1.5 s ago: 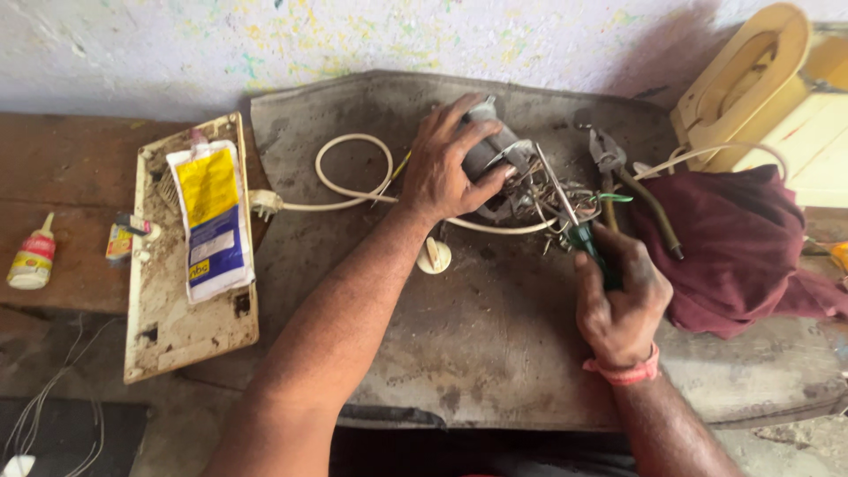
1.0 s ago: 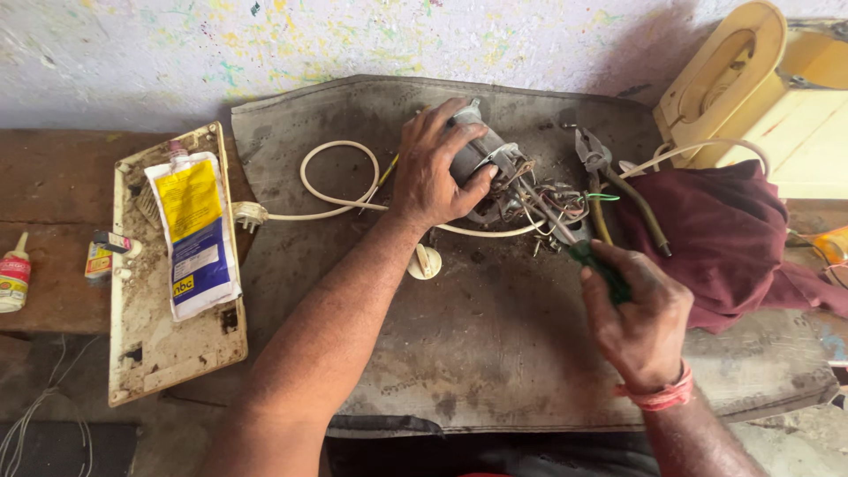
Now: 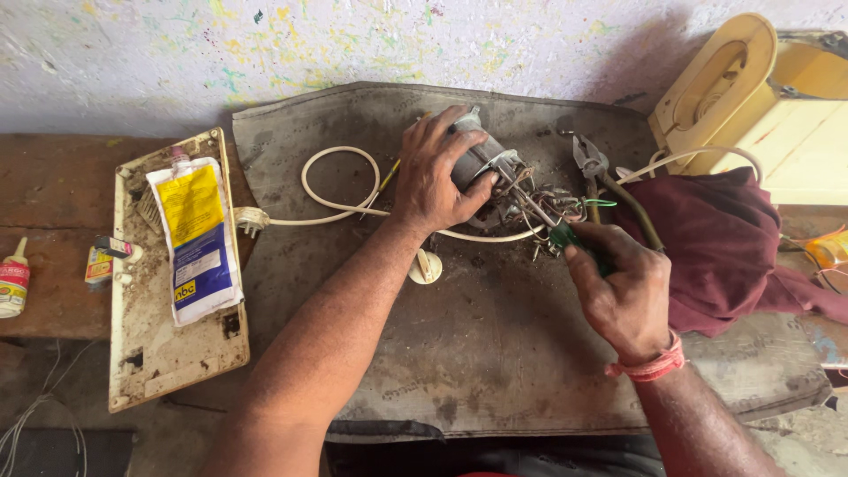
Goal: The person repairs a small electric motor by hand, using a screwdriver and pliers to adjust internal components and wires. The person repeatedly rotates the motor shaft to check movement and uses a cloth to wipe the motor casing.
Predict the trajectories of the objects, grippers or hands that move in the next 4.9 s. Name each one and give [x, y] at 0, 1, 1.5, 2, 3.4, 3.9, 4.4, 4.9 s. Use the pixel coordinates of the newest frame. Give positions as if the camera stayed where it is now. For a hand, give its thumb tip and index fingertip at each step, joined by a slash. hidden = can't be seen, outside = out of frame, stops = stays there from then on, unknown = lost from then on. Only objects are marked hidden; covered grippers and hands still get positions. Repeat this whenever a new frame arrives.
grey metal electric motor: [482, 164] [480, 165] [479, 166] [479, 165] [466, 162] [470, 163] [479, 160] [474, 181]
green-handled screwdriver: [556, 231] [559, 218] [558, 218] [557, 214] [561, 268] stops
left hand: [489, 178]/[479, 135] [486, 171]/[479, 139] [473, 146]/[478, 139] [472, 145]/[477, 141] [452, 134]/[429, 112] [444, 186]/[435, 132] [435, 174]/[433, 125] [454, 149]/[453, 120]
right hand: [573, 250]/[577, 222] [555, 229]/[584, 234] [544, 230]/[580, 233] [548, 226]/[579, 231] [435, 232]/[475, 140] [451, 220]/[492, 119] [465, 211]/[506, 121] [482, 177]/[498, 141]

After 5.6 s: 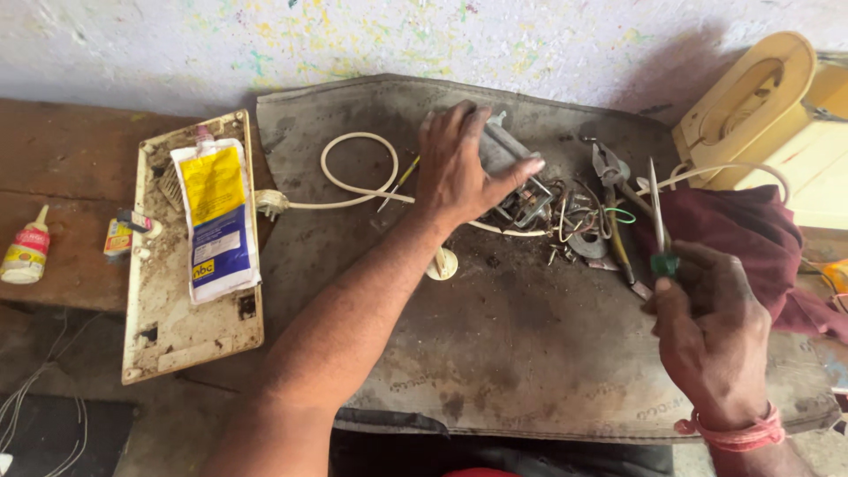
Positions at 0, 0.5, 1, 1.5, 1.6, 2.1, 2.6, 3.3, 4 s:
green-handled screwdriver: [661, 252] [594, 220] [592, 210] [594, 209] [594, 209] [596, 211] [590, 215] [593, 211] [601, 208]
left hand: [533, 169]/[486, 110] [550, 190]/[498, 117] [550, 189]/[498, 121] [549, 187]/[499, 121] [549, 188]/[499, 121] [549, 188]/[500, 120] [549, 189]/[499, 120] [548, 189]/[498, 121] [511, 131]/[491, 99]
right hand: [666, 284]/[682, 256] [605, 246]/[611, 221] [607, 233]/[608, 226] [615, 239]/[606, 232] [614, 240]/[606, 232] [605, 236]/[612, 231] [604, 239]/[610, 235] [591, 230]/[608, 214] [588, 225]/[617, 218]

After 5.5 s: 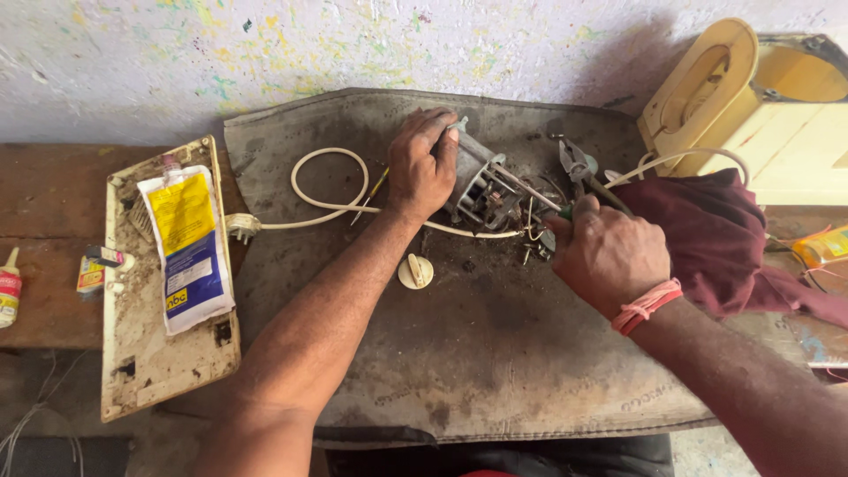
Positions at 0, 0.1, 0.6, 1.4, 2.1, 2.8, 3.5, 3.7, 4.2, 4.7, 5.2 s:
green-handled screwdriver: [563, 211] [564, 212] [558, 273] [524, 269] stops
left hand: [451, 131]/[454, 118] [452, 130]/[454, 116] [470, 242]/[446, 122] [463, 228]/[451, 127] stops
right hand: [552, 218]/[586, 225] [550, 216]/[585, 227] [566, 290]/[576, 278] [526, 287]/[538, 267] [536, 271]/[540, 288] [529, 276]/[541, 271] [521, 280]/[540, 270] [527, 275]/[534, 269] [533, 273]/[531, 282] [531, 273]/[545, 276] [532, 271]/[541, 272]

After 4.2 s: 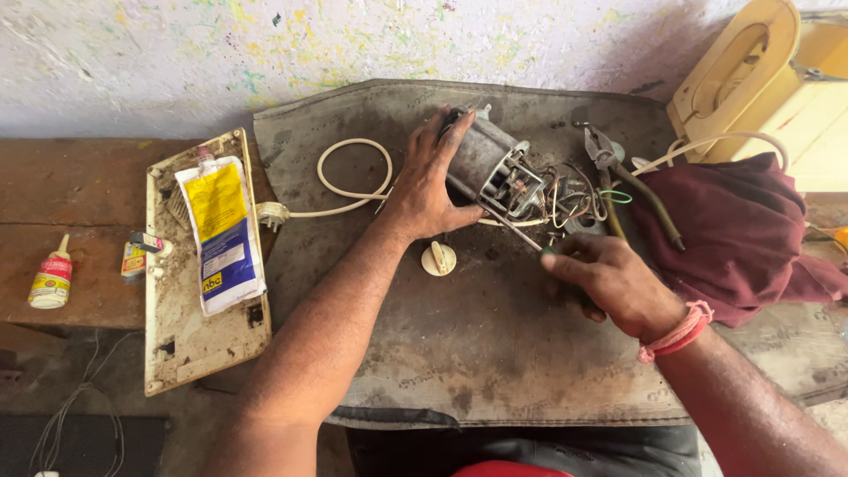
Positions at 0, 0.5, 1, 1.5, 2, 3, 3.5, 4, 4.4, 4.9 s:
left hand: [480, 215]/[469, 115] [483, 213]/[470, 111] [482, 212]/[469, 112] [482, 215]/[467, 113] [482, 213]/[467, 111] [481, 215]/[474, 115] [483, 213]/[474, 115] [481, 214]/[473, 115] [483, 214]/[474, 115] [485, 224]/[491, 131]
right hand: [553, 258]/[551, 268] [552, 258]/[565, 262] [552, 256]/[561, 258] [547, 265]/[561, 261] [549, 254]/[559, 261] [559, 269]/[563, 256] [561, 271]/[562, 260] [554, 270]/[561, 259] [552, 260]/[565, 253] [541, 260]/[565, 261]

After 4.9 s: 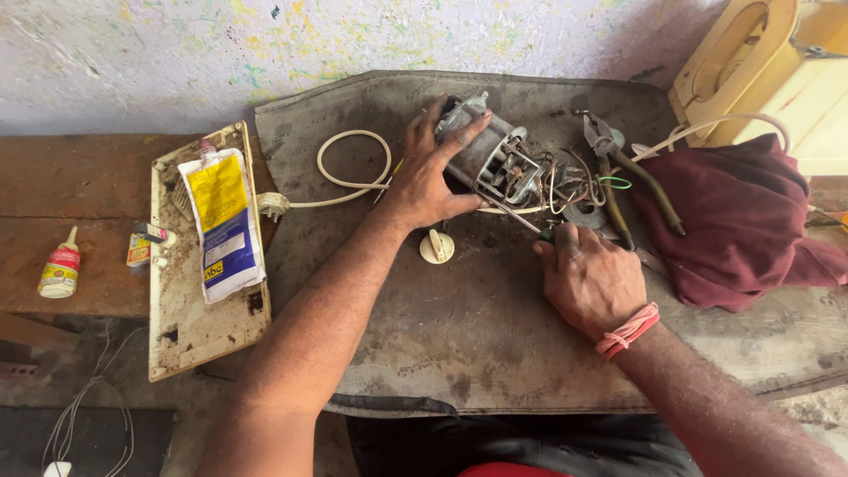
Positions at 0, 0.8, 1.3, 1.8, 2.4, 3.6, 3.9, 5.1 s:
grey metal electric motor: [484, 150] [481, 149] [481, 150] [481, 150] [481, 147] [475, 149] [474, 150] [496, 114]
green-handled screwdriver: [543, 235] [540, 235] [539, 234] [540, 234] [538, 234] [628, 271] stops
pliers with olive handles: [620, 171] [620, 171] [620, 171] [620, 171] [620, 171] [620, 171] [617, 172] [609, 54]
left hand: [484, 214]/[485, 120] [481, 211]/[484, 121] [482, 207]/[483, 118] [481, 209]/[480, 119] [481, 208]/[479, 118] [487, 153]/[477, 158] [511, 128]/[442, 170] [483, 129]/[475, 88]
right hand: [538, 245]/[562, 247] [535, 241]/[562, 246] [533, 235]/[553, 257] [534, 245]/[562, 245] [533, 243]/[563, 246] [644, 187]/[656, 167] [636, 184]/[660, 177] [619, 119]/[627, 70]

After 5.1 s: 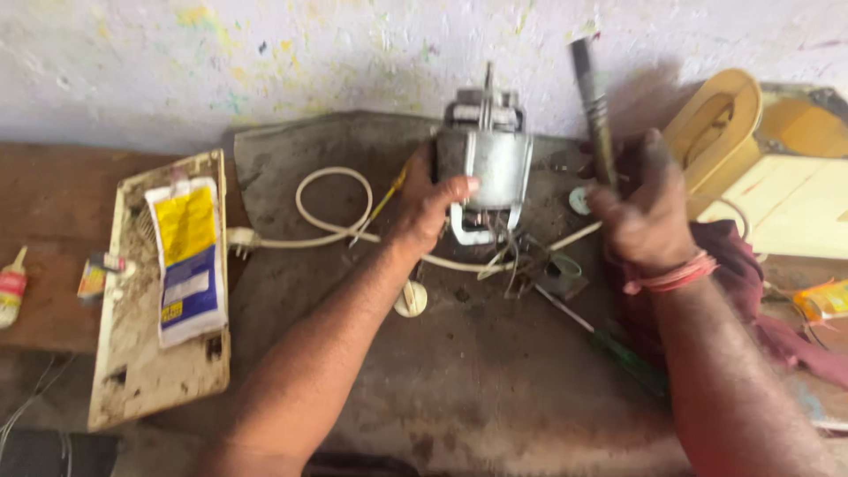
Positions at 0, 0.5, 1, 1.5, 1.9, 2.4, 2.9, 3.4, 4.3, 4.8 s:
grey metal electric motor: [484, 170] [495, 185] [496, 189] [485, 187] [489, 190] [513, 201] [517, 202] [517, 202] [508, 201] [515, 193]
pliers with olive handles: [599, 130] [561, 140] [564, 151] [577, 187] [573, 213] hidden hidden hidden hidden hidden
left hand: [469, 186]/[465, 139] [479, 199]/[478, 150] [480, 205]/[478, 158] [474, 202]/[468, 156] [478, 208]/[470, 155] [504, 238]/[491, 158] [508, 241]/[492, 161] [505, 242]/[492, 160] [497, 236]/[487, 160] [505, 248]/[473, 148]
right hand: [603, 193]/[614, 146] [573, 190]/[575, 130] [574, 197]/[581, 134] [592, 214]/[586, 169] [567, 195]/[579, 160] [558, 195]/[561, 165] [561, 197]/[557, 166] [563, 197]/[560, 168] [565, 220]/[589, 189] [596, 198]/[610, 164]

